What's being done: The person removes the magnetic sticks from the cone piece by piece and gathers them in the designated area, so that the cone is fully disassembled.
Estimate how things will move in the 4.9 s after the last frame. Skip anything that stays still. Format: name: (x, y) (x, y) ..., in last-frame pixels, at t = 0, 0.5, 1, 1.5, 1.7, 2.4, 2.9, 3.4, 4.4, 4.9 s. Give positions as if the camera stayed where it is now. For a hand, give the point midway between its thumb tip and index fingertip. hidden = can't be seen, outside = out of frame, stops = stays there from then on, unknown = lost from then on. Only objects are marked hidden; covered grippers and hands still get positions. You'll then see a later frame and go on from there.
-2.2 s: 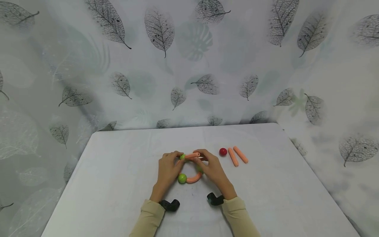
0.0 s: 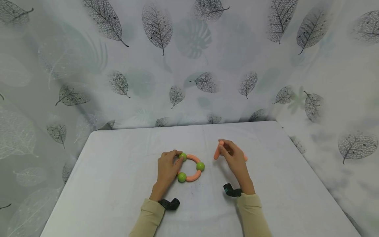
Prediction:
straight peach magnetic stick: (219, 150) (231, 153) (254, 148) (258, 149) (253, 151) (248, 153) stops
green magnetic ball: (182, 177) (182, 177) (182, 177) (182, 177) (182, 177) (182, 177) (186, 178) (190, 182) (201, 187) (207, 186)
green magnetic ball: (182, 157) (181, 157) (182, 157) (182, 157) (182, 157) (182, 157) (181, 158) (180, 163) (182, 176) (185, 181)
curved peach magnetic stick: (194, 177) (194, 177) (194, 177) (194, 177) (194, 177) (194, 177) (198, 175) (201, 175) (206, 175) (207, 174)
curved peach magnetic stick: hidden (178, 171) (178, 171) (178, 171) (178, 171) (178, 171) (179, 172) (181, 177) (189, 188) (195, 191)
curved peach magnetic stick: (193, 157) (193, 157) (193, 157) (193, 157) (193, 157) (193, 157) (192, 157) (190, 159) (188, 166) (188, 170)
left hand: (185, 155) (183, 156) (184, 155) (184, 156) (184, 156) (184, 156) (183, 157) (181, 162) (181, 177) (183, 179)
right hand: (221, 144) (236, 144) (263, 148) (265, 152) (260, 153) (256, 157) (257, 158) (258, 158) (227, 167) (209, 169)

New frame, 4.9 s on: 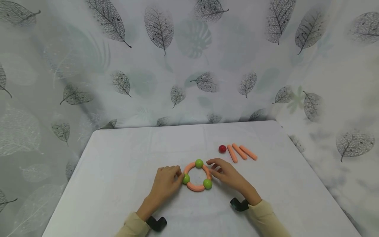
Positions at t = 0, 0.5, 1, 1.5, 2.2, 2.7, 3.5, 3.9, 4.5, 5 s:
green magnetic ball: (199, 163) (199, 163) (199, 163) (199, 164) (200, 165) (201, 164) (202, 161) (206, 157) (219, 156) (226, 156)
left hand: (184, 177) (191, 164) stops
right hand: (209, 167) (203, 163) (199, 163) (199, 164) (201, 167) (199, 167) (201, 163) (206, 158) (219, 157) (227, 157)

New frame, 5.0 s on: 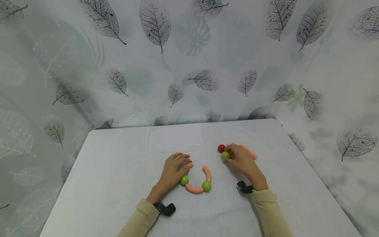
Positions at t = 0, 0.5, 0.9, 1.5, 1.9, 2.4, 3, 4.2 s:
curved peach magnetic stick: (207, 172) (207, 172) (207, 172) (207, 172) (205, 172) (205, 172) (208, 172) (213, 164)
left hand: (192, 165) (192, 165) (190, 164) (192, 179) (198, 187) (202, 190) stops
right hand: (226, 156) (228, 153) (223, 157) (211, 175) (207, 180) (207, 183) (208, 182) (212, 171)

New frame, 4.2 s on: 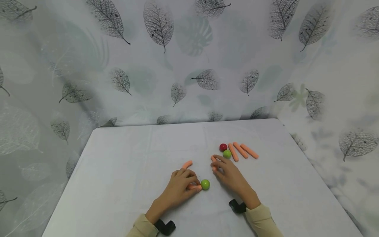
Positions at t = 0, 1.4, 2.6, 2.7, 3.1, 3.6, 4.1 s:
green magnetic ball: (205, 184) (203, 180) (203, 174) (202, 174) (203, 175) (206, 172) (215, 165)
curved peach magnetic stick: (214, 163) (220, 156) stops
curved peach magnetic stick: (194, 188) (193, 185) (194, 180) (193, 180) (193, 180) (194, 180) (198, 182)
left hand: (201, 189) (201, 185) (200, 179) (199, 179) (199, 179) (199, 179) (195, 175)
right hand: (214, 169) (221, 163) (200, 174) (200, 175) (201, 175) (204, 172) (213, 166)

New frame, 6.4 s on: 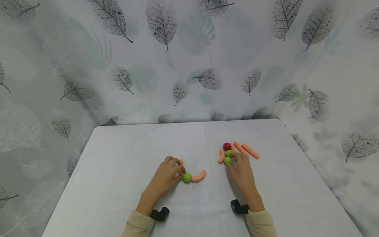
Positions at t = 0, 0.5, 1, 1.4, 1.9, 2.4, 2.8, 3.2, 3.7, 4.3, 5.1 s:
green magnetic ball: (187, 178) (187, 178) (189, 177) (189, 177) (192, 178) (194, 179) (195, 178) (194, 176) stops
curved peach magnetic stick: (200, 177) (200, 177) (200, 177) (200, 177) (203, 178) (205, 179) (206, 179) (208, 178) (213, 176) (225, 172) (229, 169)
curved peach magnetic stick: (181, 165) hidden hidden hidden (185, 177) (188, 178) (188, 178) (187, 178) stops
left hand: (185, 176) (186, 177) (187, 177) (187, 177) (190, 178) (192, 180) (193, 179) (190, 178) (190, 179) stops
right hand: (229, 160) (215, 166) (205, 174) (202, 178) (200, 181) (201, 180) (202, 180) (205, 179) (211, 177) (225, 173) (233, 169)

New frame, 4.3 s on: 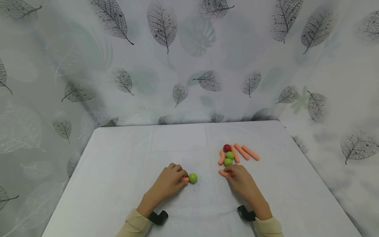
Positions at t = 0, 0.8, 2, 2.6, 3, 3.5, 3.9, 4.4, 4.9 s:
green magnetic ball: (192, 178) (192, 177) (197, 176) (200, 178) (202, 179) (205, 178) (207, 172) (207, 161) (205, 157)
curved peach magnetic stick: (184, 179) (184, 179) (187, 179) (189, 179) (191, 181) (191, 180) (187, 174) (188, 166) (189, 167)
left hand: (189, 180) (187, 180) (192, 180) (195, 180) (197, 182) (197, 181) (191, 176) (192, 168) (193, 168)
right hand: (225, 175) (233, 170) (205, 175) (198, 178) (199, 179) (202, 178) (204, 174) (207, 163) (205, 158)

